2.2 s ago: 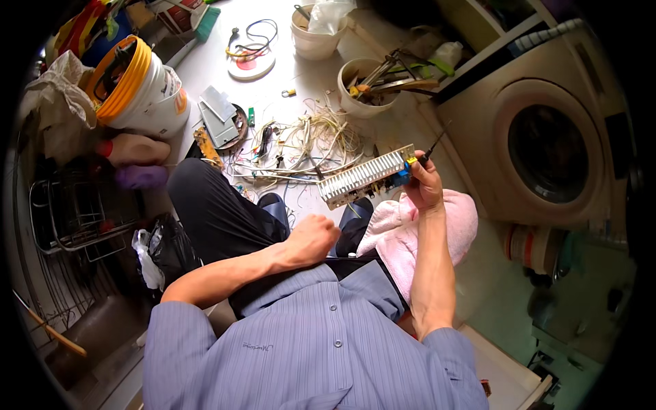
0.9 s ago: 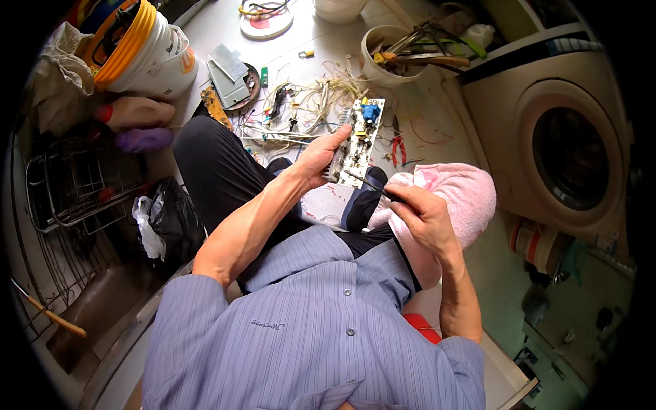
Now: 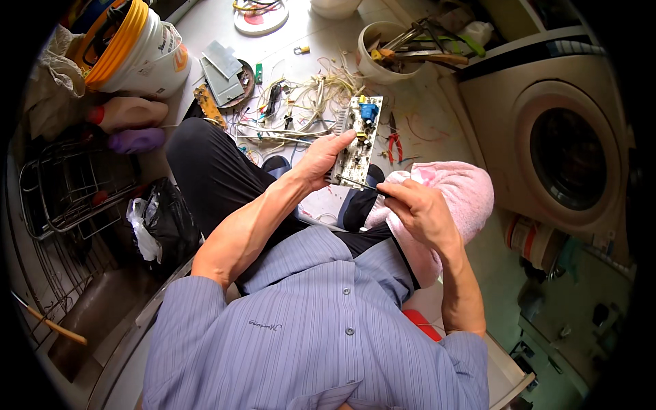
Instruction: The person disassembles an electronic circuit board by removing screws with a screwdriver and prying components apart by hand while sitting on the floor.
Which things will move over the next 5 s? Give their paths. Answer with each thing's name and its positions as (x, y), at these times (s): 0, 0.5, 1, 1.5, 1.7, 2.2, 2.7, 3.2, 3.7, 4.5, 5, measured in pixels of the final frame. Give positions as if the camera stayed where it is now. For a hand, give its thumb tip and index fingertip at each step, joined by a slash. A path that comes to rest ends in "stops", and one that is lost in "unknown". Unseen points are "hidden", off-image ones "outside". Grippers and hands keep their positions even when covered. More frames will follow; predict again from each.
white circuit board with metal heat sink: (358, 141) (359, 145) (359, 149) (360, 152) (361, 153) (361, 155) (360, 155) (361, 159) (362, 160) (354, 198) (363, 212)
red-handled screwdriver: (377, 190) (377, 191) (378, 194) (377, 198) (377, 198) (380, 201) (380, 201) (379, 203) (378, 206) (369, 249) (370, 262)
right hand: (389, 202)/(385, 188) (389, 202)/(384, 190) (389, 206)/(385, 194) (389, 208)/(383, 195) (390, 208)/(384, 195) (391, 210)/(386, 197) (391, 210)/(386, 198) (391, 213)/(387, 201) (392, 216)/(386, 203) (381, 258)/(377, 247) (382, 275)/(378, 262)

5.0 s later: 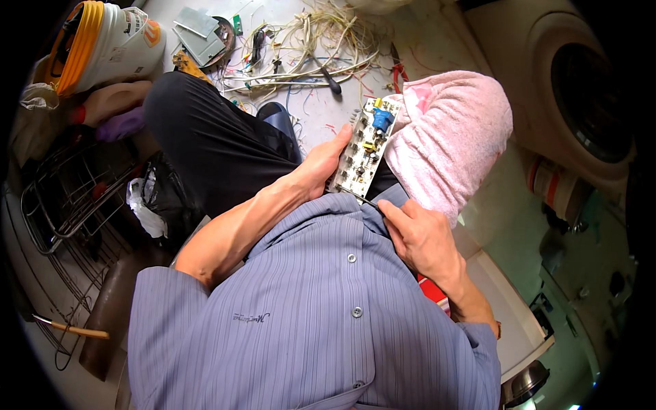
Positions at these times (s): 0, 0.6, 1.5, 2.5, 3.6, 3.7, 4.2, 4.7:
white circuit board with metal heat sink: (365, 149) (363, 148) (350, 141) (336, 119) (312, 79) (296, 49) outside outside
red-handled screwdriver: (375, 206) (373, 204) (360, 195) (361, 152) (363, 101) (357, 67) (353, 3) outside
left hand: (347, 127)/(372, 143) (343, 128)/(370, 142) (328, 122)/(353, 138) (311, 105)/(345, 111) (283, 70)/(318, 68) (262, 42)/(298, 39) outside outside
right hand: (391, 220)/(385, 206) (388, 218)/(382, 203) (368, 199)/(360, 185) (381, 114)/(386, 124) (379, 82)/(384, 77) (372, 56)/(379, 52) outside outside

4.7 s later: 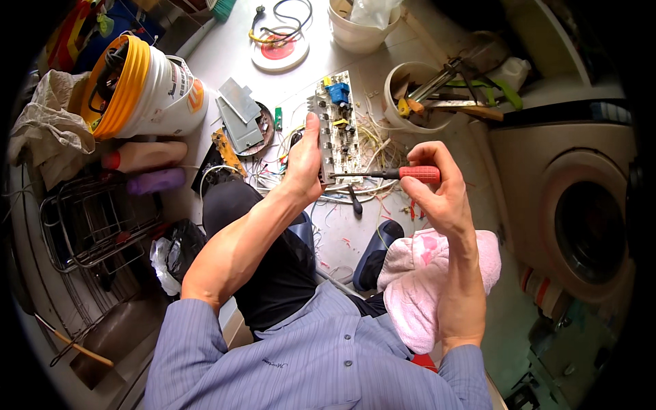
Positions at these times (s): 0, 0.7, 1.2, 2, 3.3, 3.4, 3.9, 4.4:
right hand: (408, 167)/(412, 160) (404, 175)/(410, 164) (415, 167)/(414, 156) (414, 176)/(415, 157) (419, 172)/(419, 149) (419, 170)/(418, 146) (416, 177)/(417, 146) (414, 175)/(416, 153)

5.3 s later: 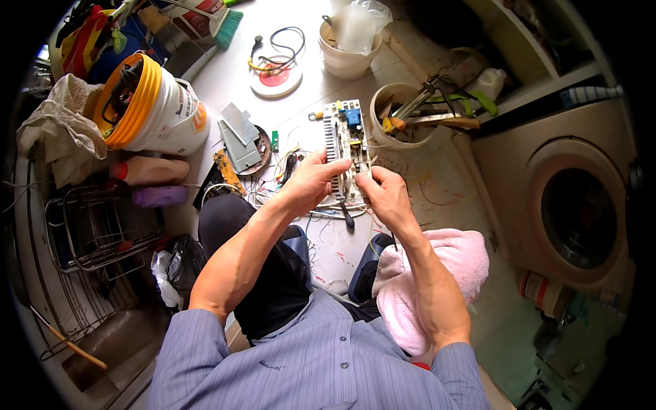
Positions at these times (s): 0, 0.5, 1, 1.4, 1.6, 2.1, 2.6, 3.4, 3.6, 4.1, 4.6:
white circuit board with metal heat sink: (347, 149) (356, 165) (349, 168) (346, 167) (364, 181) (368, 201) (376, 212) (372, 198) (373, 189) (392, 191) (397, 199)
red-handled screwdriver: (392, 232) hidden hidden hidden (409, 231) (408, 234) (415, 237) (412, 231) (416, 233) (427, 240) (429, 234)
left hand: (350, 161)/(351, 158) (329, 182)/(331, 160) (337, 179)/(330, 181) (334, 181)/(331, 180) (341, 191)/(340, 187) (350, 210)/(347, 208) (349, 218)/(342, 215) (350, 217)/(341, 222) (355, 212)/(346, 219) (366, 223)/(349, 224) (366, 232)/(348, 233)
right hand: (361, 176)/(364, 186) (380, 185)/(383, 192) (368, 189)/(375, 193) (363, 188)/(367, 189) (377, 160)/(380, 174) (370, 185)/(373, 185) (371, 193)/(371, 197) (396, 168)/(386, 178) (381, 187)/(401, 173) (396, 189)/(408, 171) (407, 184)/(411, 178)

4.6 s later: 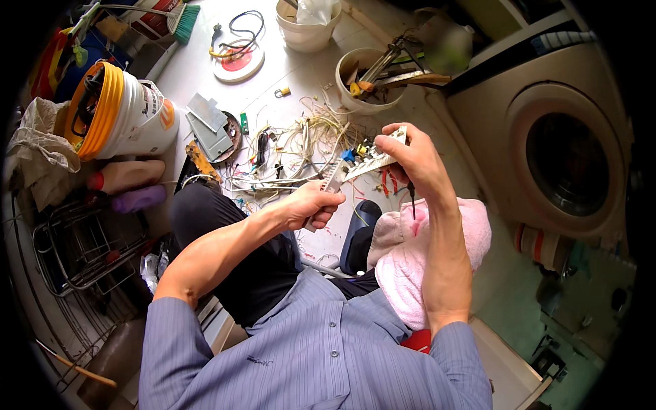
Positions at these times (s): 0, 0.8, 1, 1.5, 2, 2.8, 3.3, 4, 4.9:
white circuit board with metal heat sink: (372, 157) (366, 153) (366, 154) (365, 171) (364, 193) (380, 215) (381, 217) stops
red-handled screwdriver: (411, 189) (404, 189) (401, 189) (413, 211) (466, 248) (384, 260) stops
left hand: (346, 197)/(326, 200) (344, 183)/(331, 195) (341, 179)/(334, 194) (318, 162)/(339, 179) (350, 239)/(341, 197) (370, 254)/(362, 221) stops
right hand: (380, 138)/(384, 133) (377, 141)/(380, 132) (377, 141)/(379, 132) (380, 168)/(378, 153) (512, 211)/(504, 190) (422, 240)/(415, 229) (421, 249)/(416, 236) (421, 244)/(414, 232) (428, 245)/(420, 232)

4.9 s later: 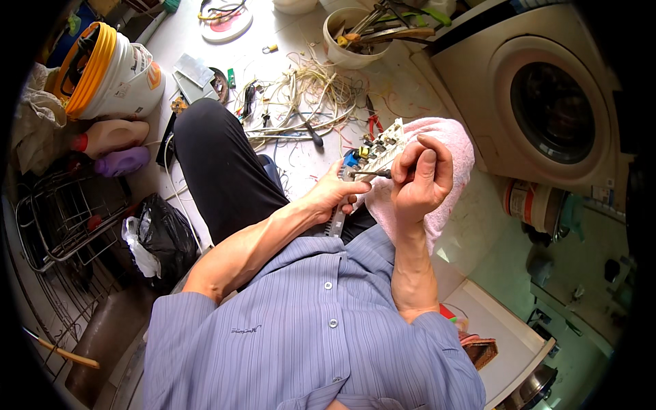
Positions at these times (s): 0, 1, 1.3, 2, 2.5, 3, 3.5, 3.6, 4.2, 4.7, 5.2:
white circuit board with metal heat sink: (377, 151) (376, 151) (372, 149) (389, 170) (389, 168) (388, 164) (388, 166) (389, 166) (383, 162) (372, 159) (337, 147)
red-handled screwdriver: (386, 173) (384, 173) (387, 171) (394, 191) (399, 192) (397, 184) (399, 187) (400, 187) (389, 188) (382, 187) (334, 184)
left hand: (367, 189)/(357, 160) (366, 188)/(356, 161) (364, 189)/(355, 162) (364, 187)/(359, 156) (364, 189)/(357, 157) (353, 165)/(361, 170) (357, 168)/(356, 161) (357, 168)/(354, 159) (361, 189)/(356, 177) (352, 184)/(351, 177) (332, 180)/(331, 176)
right hand: (428, 152)/(419, 139) (424, 149)/(413, 138) (410, 144)/(403, 137) (398, 203)/(407, 192) (409, 199)/(417, 175) (408, 186)/(413, 153) (410, 186)/(413, 156) (410, 186)/(414, 156) (405, 186)/(411, 149) (455, 188)/(463, 143) (369, 222)/(374, 225)

